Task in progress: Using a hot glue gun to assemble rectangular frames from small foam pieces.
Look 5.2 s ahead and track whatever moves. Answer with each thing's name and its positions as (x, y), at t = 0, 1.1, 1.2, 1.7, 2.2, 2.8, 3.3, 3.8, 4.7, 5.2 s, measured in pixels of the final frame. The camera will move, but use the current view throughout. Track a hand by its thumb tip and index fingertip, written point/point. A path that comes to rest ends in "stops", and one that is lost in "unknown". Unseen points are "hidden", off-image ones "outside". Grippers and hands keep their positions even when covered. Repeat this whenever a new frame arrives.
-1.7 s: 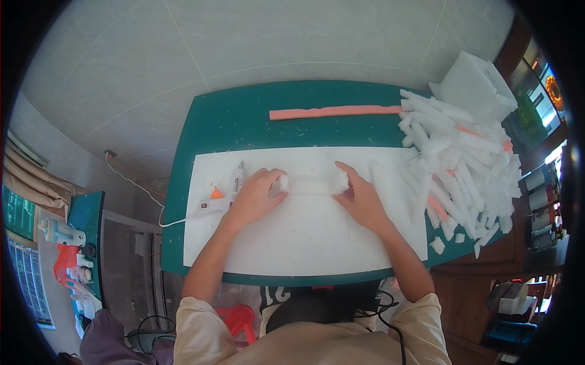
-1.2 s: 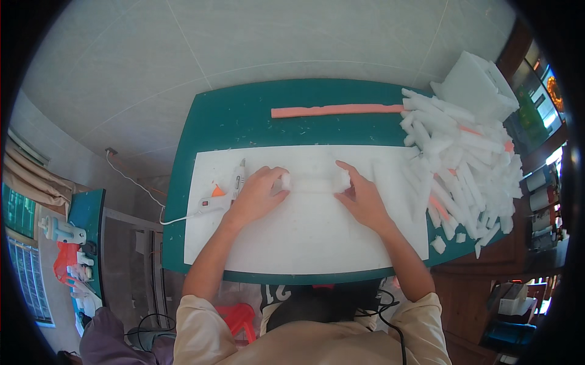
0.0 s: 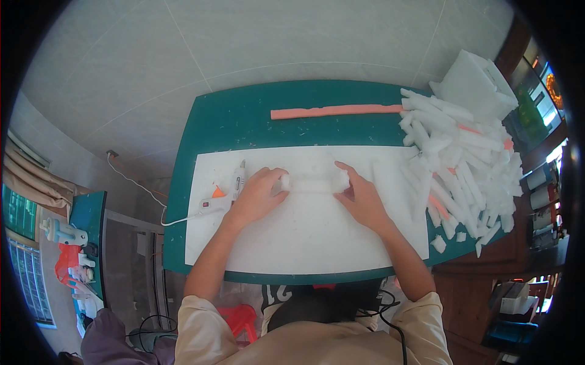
white foam strip: (381, 177) (381, 177) (377, 175) (351, 160) (318, 175) (316, 175) (318, 176) (320, 176) (348, 159) (356, 179)
left hand: (285, 194)/(284, 179) (284, 195)/(286, 171) (284, 196)/(286, 172) (287, 194)/(287, 168) (290, 194)/(288, 162) (289, 193)/(290, 165) (291, 192)/(294, 168) (291, 193)/(295, 165) (210, 214)/(222, 191) (214, 203)/(211, 188)
right hand: (339, 197)/(338, 165) (346, 201)/(346, 167) (363, 192)/(366, 161) (357, 173)/(354, 150) (328, 184)/(318, 171) (329, 185)/(318, 172) (329, 188)/(317, 171) (353, 200)/(347, 155) (356, 181)/(360, 162) (358, 194)/(364, 177)

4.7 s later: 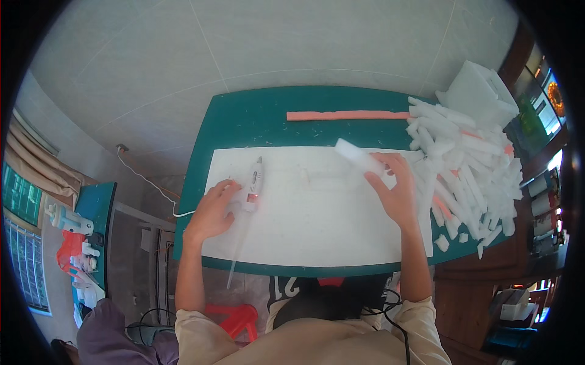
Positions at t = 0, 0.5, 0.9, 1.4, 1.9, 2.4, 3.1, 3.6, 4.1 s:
white foam strip: (361, 159) (368, 177) (353, 185) (353, 185) (353, 186) (375, 177) (379, 177) (362, 175) (360, 177)
white hot glue gun: (251, 190) (238, 186) (271, 212) (282, 203) (281, 203) (275, 211) (280, 215) (301, 229) (298, 228)
left hand: (225, 207)/(238, 185) (230, 196)/(229, 180) (272, 225)/(277, 212) (283, 217)/(288, 208) (283, 220)/(283, 217) (279, 225)/(281, 209) (281, 228)/(285, 213) (294, 236)/(295, 220) (291, 237)/(288, 222)
right hand: (367, 179)/(372, 162) (369, 192)/(375, 176) (356, 201)/(363, 184) unknown

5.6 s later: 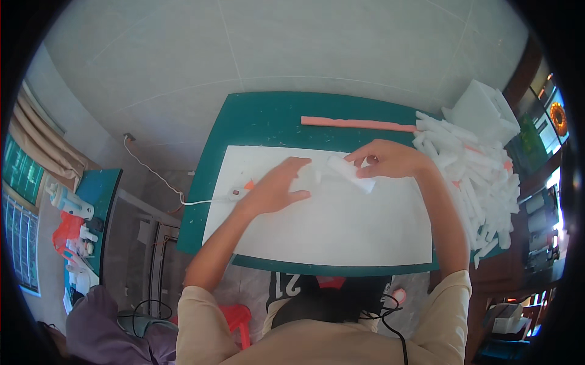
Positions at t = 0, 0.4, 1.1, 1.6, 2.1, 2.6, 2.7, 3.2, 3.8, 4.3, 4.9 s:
white foam strip: (351, 173) (343, 179) (342, 179) stops
left hand: (300, 193)/(301, 165) (316, 189)/(314, 175) (314, 187)/(315, 176) (324, 191)/(325, 166) (326, 188)/(327, 173) (325, 186)/(325, 173) (324, 186)/(325, 173) (325, 186)/(325, 172) (317, 180)/(318, 163) (307, 173)/(305, 169) (310, 174)/(308, 170)
right hand: (357, 173)/(349, 162) (352, 177)/(345, 170) (349, 177)/(342, 171) (349, 177)/(341, 172) (350, 177)/(344, 171) (368, 194)/(367, 175) (367, 193)/(366, 178) (365, 194)/(364, 179) (364, 194)/(365, 179) (364, 194)/(365, 179) (364, 194)/(369, 182)

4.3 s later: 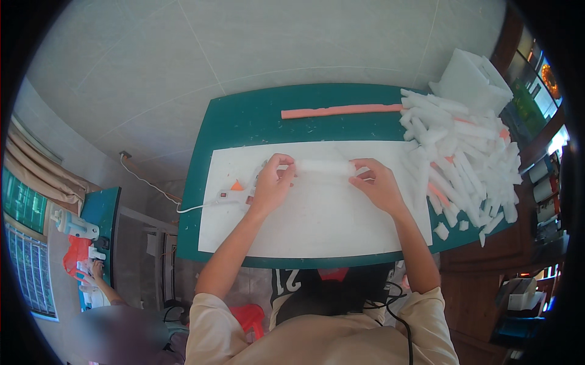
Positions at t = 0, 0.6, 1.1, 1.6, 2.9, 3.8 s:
left hand: (293, 167)/(291, 162) (295, 167)/(294, 164) (296, 166)/(294, 165) (303, 167)/(296, 166) stops

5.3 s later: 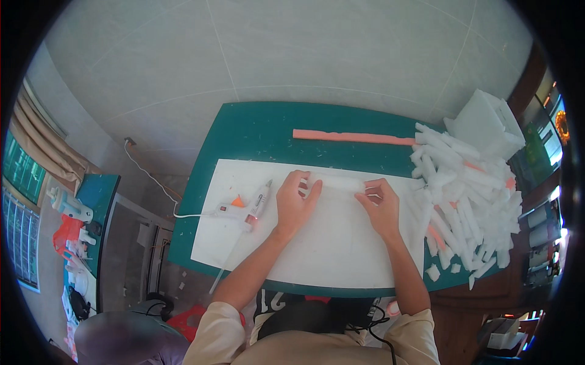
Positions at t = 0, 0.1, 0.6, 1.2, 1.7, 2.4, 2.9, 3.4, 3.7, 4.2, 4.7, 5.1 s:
white foam frame: (335, 184) (335, 185) (336, 187) (335, 188) (341, 182) (345, 184) (340, 180) (342, 178) (345, 178) (340, 174) (339, 181) (338, 172)
white foam strip: (335, 182) (335, 182) (336, 184) (335, 185) (341, 178) (346, 172) (342, 165) (343, 164) (346, 171) (339, 161) (338, 176) (337, 158)
left hand: (320, 184)/(310, 176) (320, 184)/(310, 176) (317, 186)/(308, 179) (314, 184)/(306, 179) (317, 188)/(308, 175) (317, 186)/(312, 164) (313, 183)/(307, 162) (314, 184)/(305, 164) (315, 187)/(306, 166) (308, 180)/(305, 172) (309, 190)/(303, 170) (308, 182)/(302, 170)
right hand: (357, 196)/(366, 189) (357, 196)/(365, 189) (355, 198)/(363, 189) (358, 197)/(365, 190) (363, 193)/(371, 183) (379, 183)/(374, 176) (383, 182)/(376, 172) (364, 192)/(364, 175) (360, 199)/(360, 180) (394, 176)/(370, 175) (377, 189)/(364, 176) (386, 179)/(370, 179)

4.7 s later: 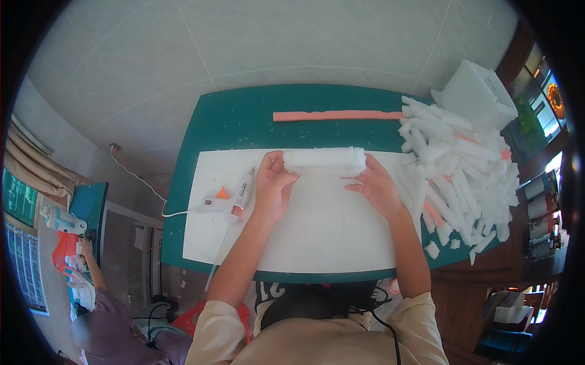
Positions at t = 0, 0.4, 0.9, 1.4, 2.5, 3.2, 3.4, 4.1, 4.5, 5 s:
white foam frame: (324, 162) (323, 153) (317, 149) (312, 92) (318, 96) stops
white foam strip: (324, 157) (320, 138) (315, 134) (313, 82) (318, 89) stops
bunch of white and pink foam strips: hidden hidden hidden hidden (470, 148) (471, 156) (482, 149) (446, 95) (447, 107) (425, 104)
white foam strip: hidden hidden hidden hidden hidden hidden hidden (448, 99) (448, 110) (479, 112)
left hand: (294, 174)/(286, 153) (293, 166)/(286, 154) (290, 160)/(282, 150) (294, 90)/(288, 88) (455, 148)/(463, 137) (458, 159)/(469, 146) (468, 150)/(473, 134) (452, 94)/(445, 86) (449, 105)/(447, 100) (439, 103)/(428, 98)
right hand: (366, 167)/(352, 154) (375, 156)/(358, 158) (369, 155)/(359, 162) (347, 166)/(348, 167) (330, 180)/(328, 171) (315, 177)/(311, 179) (316, 187)/(319, 168) (379, 201)/(377, 188) (449, 135)/(461, 117) (471, 128)/(471, 123)

